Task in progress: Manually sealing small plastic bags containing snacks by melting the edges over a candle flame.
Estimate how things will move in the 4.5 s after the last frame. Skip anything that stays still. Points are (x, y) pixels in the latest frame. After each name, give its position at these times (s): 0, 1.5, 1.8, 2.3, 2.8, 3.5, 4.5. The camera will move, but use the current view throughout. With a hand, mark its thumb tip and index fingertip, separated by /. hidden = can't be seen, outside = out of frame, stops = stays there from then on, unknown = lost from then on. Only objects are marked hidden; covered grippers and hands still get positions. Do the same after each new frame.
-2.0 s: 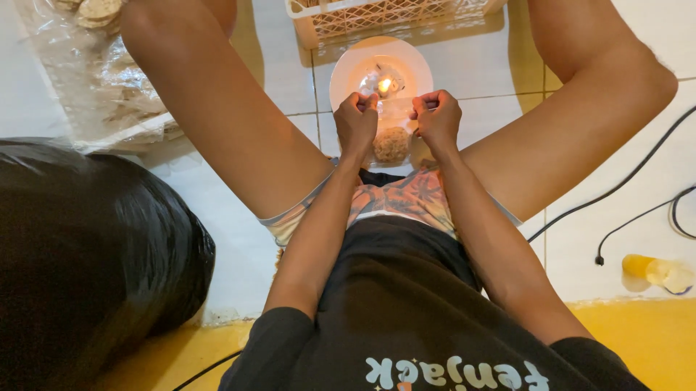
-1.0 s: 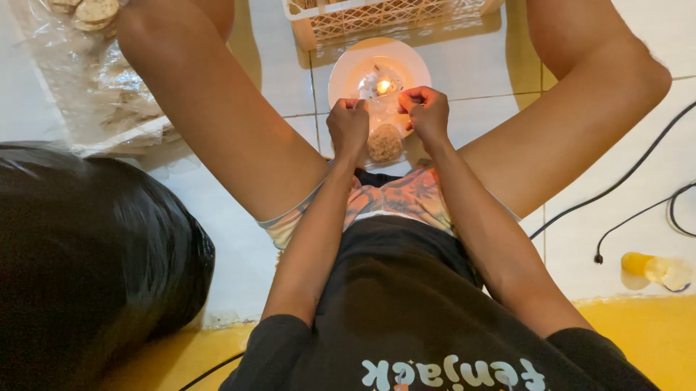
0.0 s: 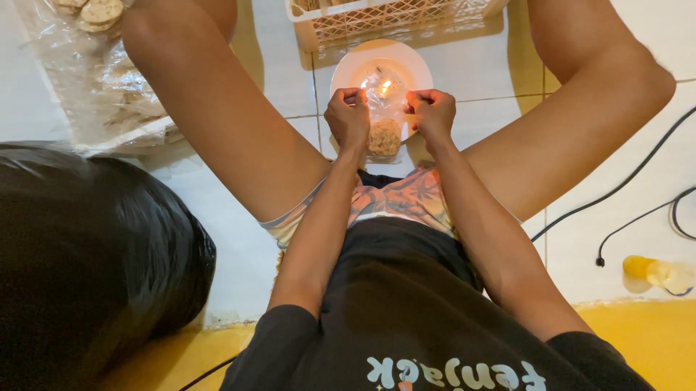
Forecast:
small clear plastic bag of round crackers: (384, 128) (393, 141) (390, 140) (376, 134) (379, 130) (390, 136) (393, 139)
left hand: (362, 94)/(361, 93) (385, 106)/(385, 113) (376, 110)/(377, 108) (361, 100)/(361, 103) (362, 93)/(364, 94) (375, 97)/(371, 96) (377, 106)/(379, 101)
right hand: (411, 95)/(408, 100) (400, 109)/(400, 110) (399, 106)/(399, 107) (392, 105)/(394, 105) (398, 96)/(398, 98) (406, 102)/(406, 104) (402, 100)/(402, 107)

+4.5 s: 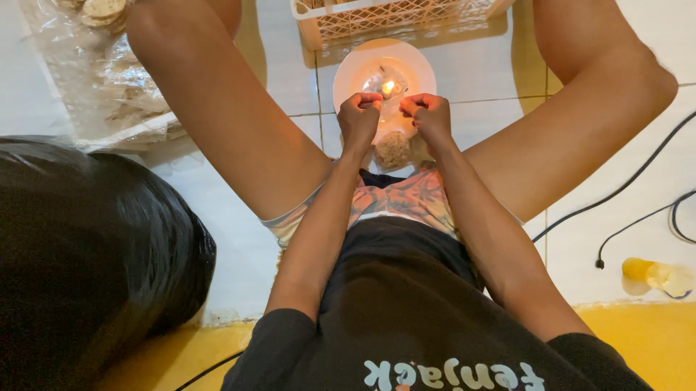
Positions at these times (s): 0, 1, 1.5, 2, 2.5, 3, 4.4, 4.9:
small clear plastic bag of round crackers: (393, 139) (403, 137) (401, 142) (399, 139) (392, 137) (368, 124) (402, 134) (393, 137)
left hand: (378, 106)/(379, 101) (377, 109)/(378, 106) (375, 103)/(378, 105) (378, 118)/(377, 115) (369, 116)/(366, 117) (345, 94)/(346, 92) (375, 105)/(377, 102) (382, 94)/(374, 99)
right hand: (402, 100)/(402, 107) (393, 99)/(395, 103) (388, 110)/(389, 113) (399, 102)/(400, 107) (404, 100)/(403, 101) (395, 97)/(393, 100) (432, 105)/(431, 113) (418, 104)/(418, 110)

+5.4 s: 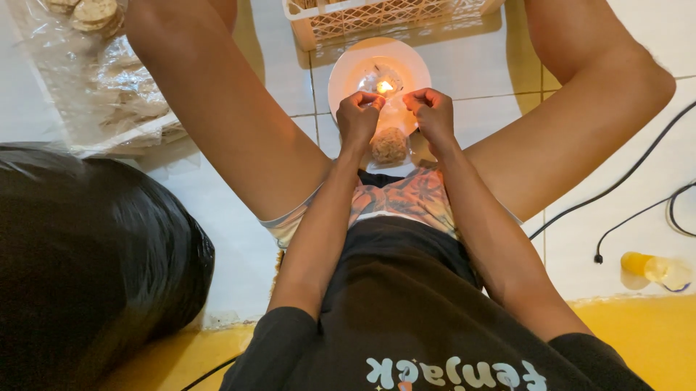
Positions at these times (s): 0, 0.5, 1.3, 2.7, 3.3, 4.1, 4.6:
small clear plastic bag of round crackers: (389, 136) (372, 131) (380, 129) (393, 141) (392, 141) (382, 137) (410, 102)
left hand: (382, 101)/(381, 99) (352, 100)/(347, 88) (355, 96)/(351, 81) (383, 105)/(384, 105) (381, 107)/(382, 108) (366, 108)/(372, 110) (408, 48)/(417, 51)
right hand: (406, 99)/(405, 102) (391, 96)/(391, 99) (406, 94)/(402, 99) (392, 107)/(397, 106) (391, 109)/(395, 110) (393, 109)/(396, 106) (422, 102)/(421, 96)

